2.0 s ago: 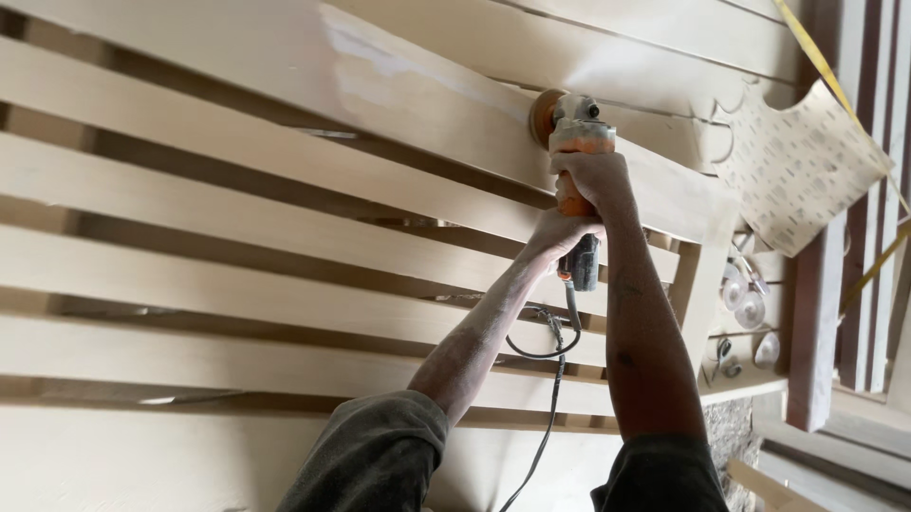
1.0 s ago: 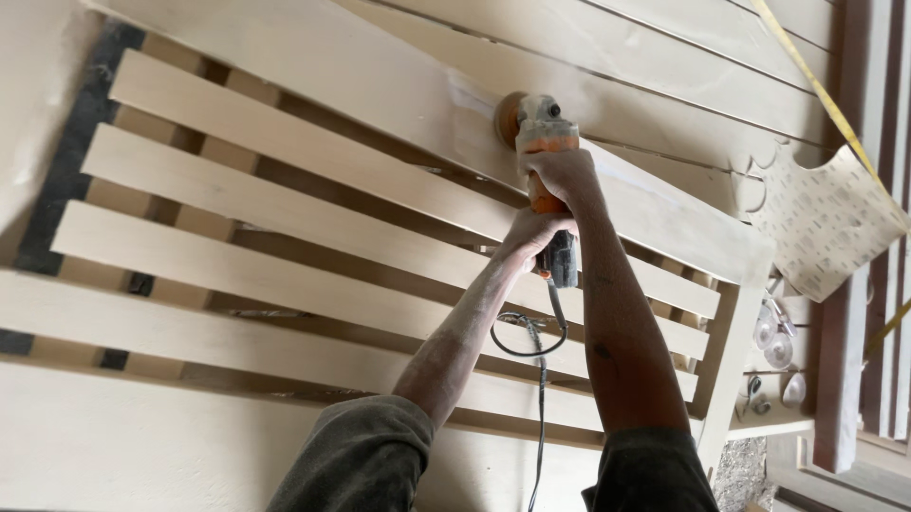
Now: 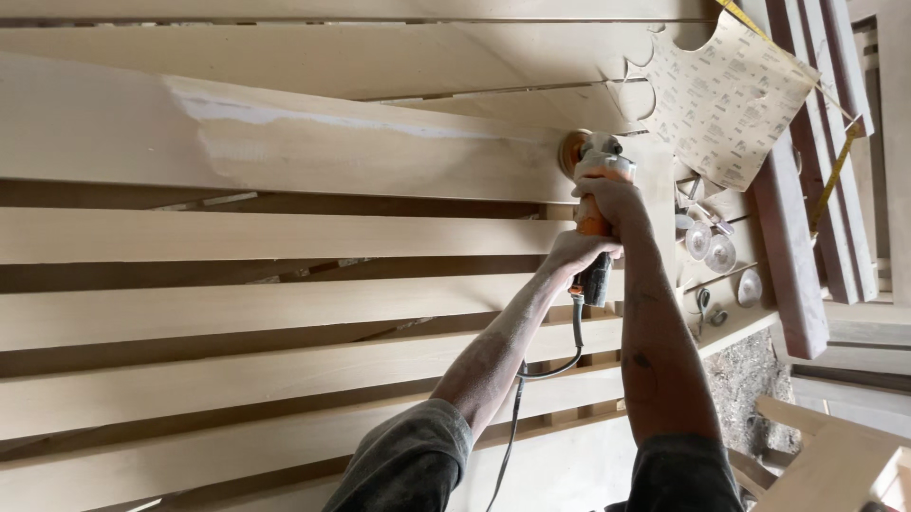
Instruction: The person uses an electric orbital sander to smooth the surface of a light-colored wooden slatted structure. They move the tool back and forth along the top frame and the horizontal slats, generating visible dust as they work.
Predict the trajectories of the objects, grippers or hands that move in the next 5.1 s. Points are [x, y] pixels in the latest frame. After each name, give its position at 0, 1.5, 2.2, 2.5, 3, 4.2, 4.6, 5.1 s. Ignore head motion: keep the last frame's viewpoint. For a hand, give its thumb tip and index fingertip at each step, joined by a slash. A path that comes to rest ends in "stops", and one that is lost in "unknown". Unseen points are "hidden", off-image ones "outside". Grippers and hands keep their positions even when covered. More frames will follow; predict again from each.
orange and grey corded electric sander: [598, 210] [472, 175] [592, 206] [566, 193] [406, 161] [593, 198] [625, 208] [626, 224]
left hand: [614, 257]/[608, 254] [511, 215]/[502, 207] [620, 245]/[615, 245] [597, 234]/[593, 231] [444, 190]/[450, 191] [620, 235]/[616, 235] [654, 247]/[647, 246] [655, 261]/[649, 259]
right hand: [577, 189]/[580, 187] [444, 166]/[460, 165] [570, 187]/[573, 185] [541, 179]/[547, 178] [373, 154]/[384, 147] [563, 184]/[568, 184] [601, 195]/[598, 188] [606, 209]/[602, 200]

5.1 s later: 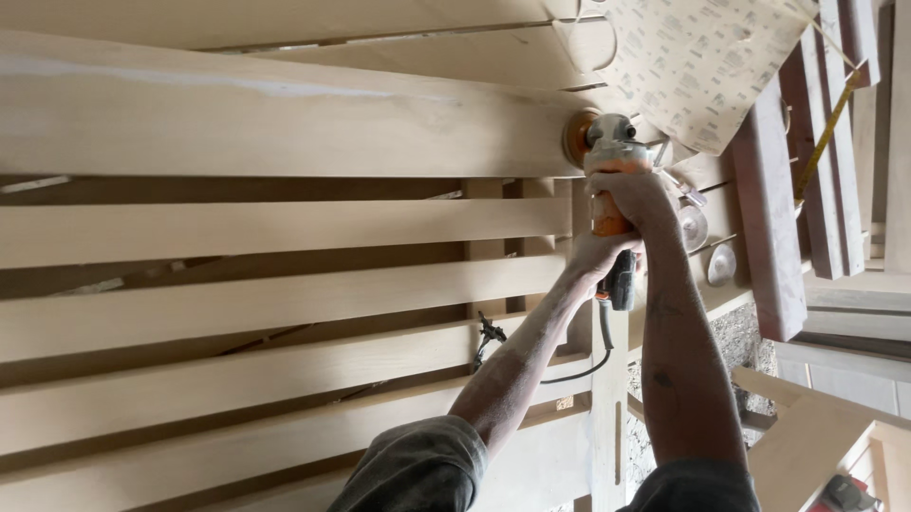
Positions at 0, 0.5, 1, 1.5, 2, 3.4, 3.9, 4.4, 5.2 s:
orange and grey corded electric sander: [613, 203] [534, 203] [432, 191] [279, 174] [342, 184] outside [191, 181] [108, 193] outside
left hand: [644, 246]/[638, 244] [573, 248]/[568, 246] [474, 232]/[477, 230] [328, 214]/[347, 205] [385, 227]/[394, 217] outside/[51, 189] [224, 225]/[254, 217] [165, 241]/[196, 238] outside
right hand: [592, 186]/[589, 175] [508, 192]/[516, 185] [400, 183]/[416, 176] [234, 175]/[254, 158] [306, 176]/[321, 157] outside [149, 169]/[180, 156] [32, 174]/[73, 163] outside

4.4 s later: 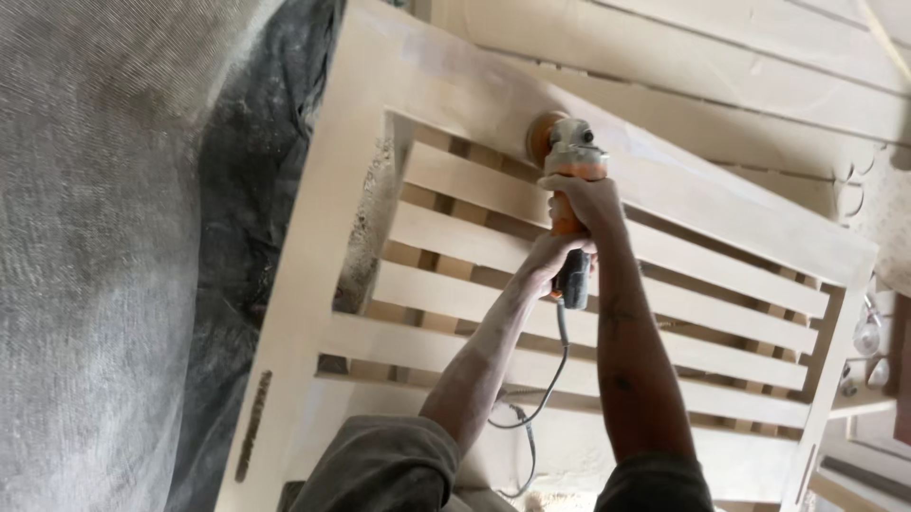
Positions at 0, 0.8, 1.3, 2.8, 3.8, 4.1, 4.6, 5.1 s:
orange and grey corded electric sander: [572, 205] [442, 148] [563, 210] [581, 228] [569, 220] [597, 244] [490, 167] [596, 227]
left hand: [596, 245]/[595, 247] [472, 190]/[475, 196] [583, 256]/[581, 252] [598, 271]/[596, 270] [592, 260]/[591, 258] [614, 282]/[609, 281] [519, 210]/[516, 204] [620, 264]/[615, 259]
right hand: [550, 183]/[557, 181] [414, 141]/[435, 142] [543, 195]/[547, 192] [559, 211]/[570, 211] [547, 204]/[559, 200] [579, 222]/[590, 216] [467, 158]/[480, 159] [575, 211]/[586, 212]

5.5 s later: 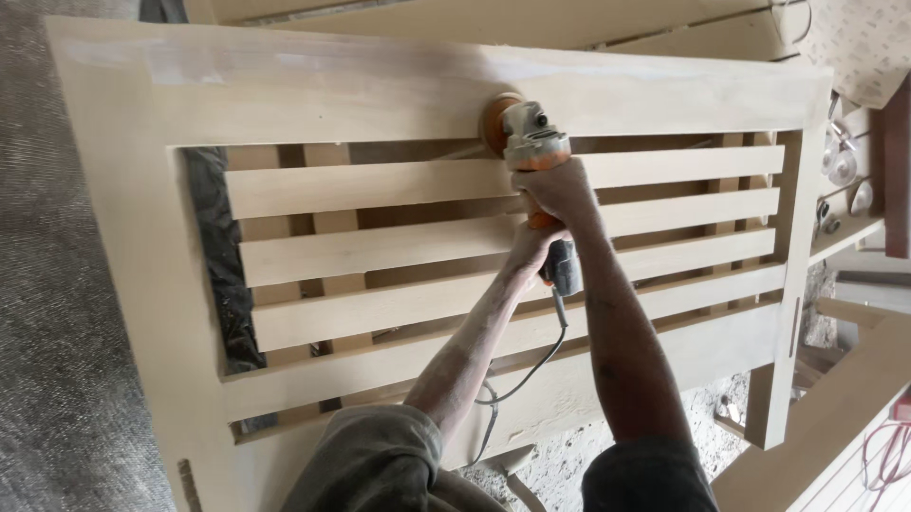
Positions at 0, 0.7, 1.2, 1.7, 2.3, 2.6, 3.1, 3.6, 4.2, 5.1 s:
orange and grey corded electric sander: [542, 191] [535, 178] [383, 145] [516, 163] [507, 167] [392, 155] [208, 123] [275, 112] [422, 121] [409, 124]
left hand: [572, 230]/[570, 223] [563, 224]/[560, 219] [424, 188]/[432, 179] [543, 210]/[543, 205] [531, 207]/[534, 210] [427, 200]/[434, 197] [255, 169]/[273, 161] [316, 153]/[334, 143] [449, 161]/[451, 158] [435, 166]/[444, 168]
right hand: [516, 182]/[531, 177] [511, 169]/[525, 163] [353, 143]/[375, 135] [486, 156]/[502, 155] [485, 148]/[494, 147] [363, 146]/[381, 139] [158, 118]/[193, 108] [236, 107]/[272, 97] [393, 106]/[398, 93] [383, 108]/[400, 105]

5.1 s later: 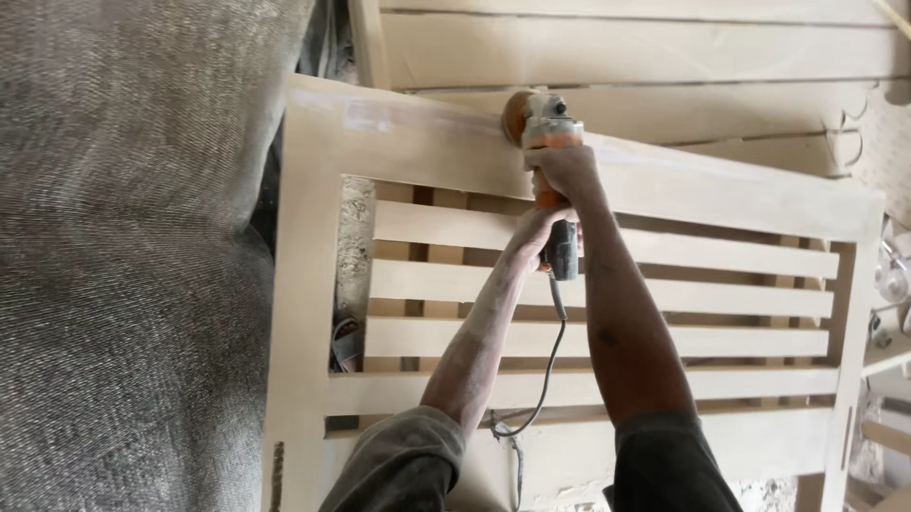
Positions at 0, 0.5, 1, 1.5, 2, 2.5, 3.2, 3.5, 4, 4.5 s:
orange and grey corded electric sander: [552, 178] [386, 128] [529, 162] [658, 210] [528, 169] [384, 127] [552, 183] [630, 209] [640, 215] [441, 155]
left hand: [578, 214]/[578, 217] [418, 166]/[430, 172] [558, 200]/[559, 200] [676, 247]/[671, 249] [553, 206]/[556, 207] [417, 163]/[429, 160] [582, 222]/[581, 223] [660, 245]/[655, 247] [661, 252]/[656, 255] [471, 196]/[475, 198]
right hand: [530, 164]/[541, 162] [358, 126]/[379, 121] [506, 150]/[518, 152] [637, 186]/[643, 188] [506, 155]/[521, 154] [354, 122]/[375, 117] [529, 172]/[543, 171] [609, 192]/[619, 190] [621, 196]/[627, 192] [418, 146]/[441, 144]

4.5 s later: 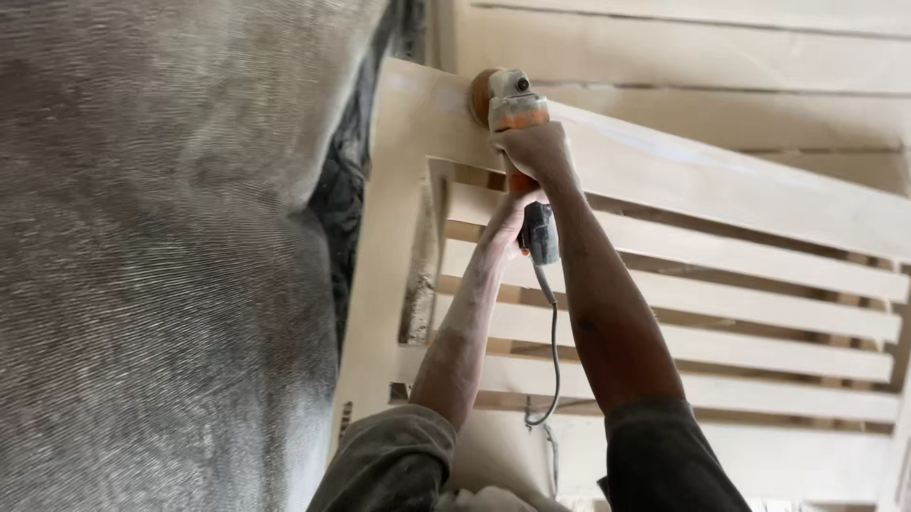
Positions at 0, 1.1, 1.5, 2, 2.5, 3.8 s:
orange and grey corded electric sander: [522, 158] [663, 194] [738, 221] [660, 207] [555, 194] [465, 162]
left hand: [550, 198]/[549, 202] [695, 230]/[688, 231] [761, 255]/[754, 261] [688, 242]/[685, 246] [584, 232]/[584, 232] [492, 197]/[500, 201]
right hand: [501, 148]/[521, 147] [644, 179]/[655, 182] [718, 195]/[732, 192] [641, 187]/[647, 184] [534, 175]/[543, 173] [440, 150]/[455, 147]

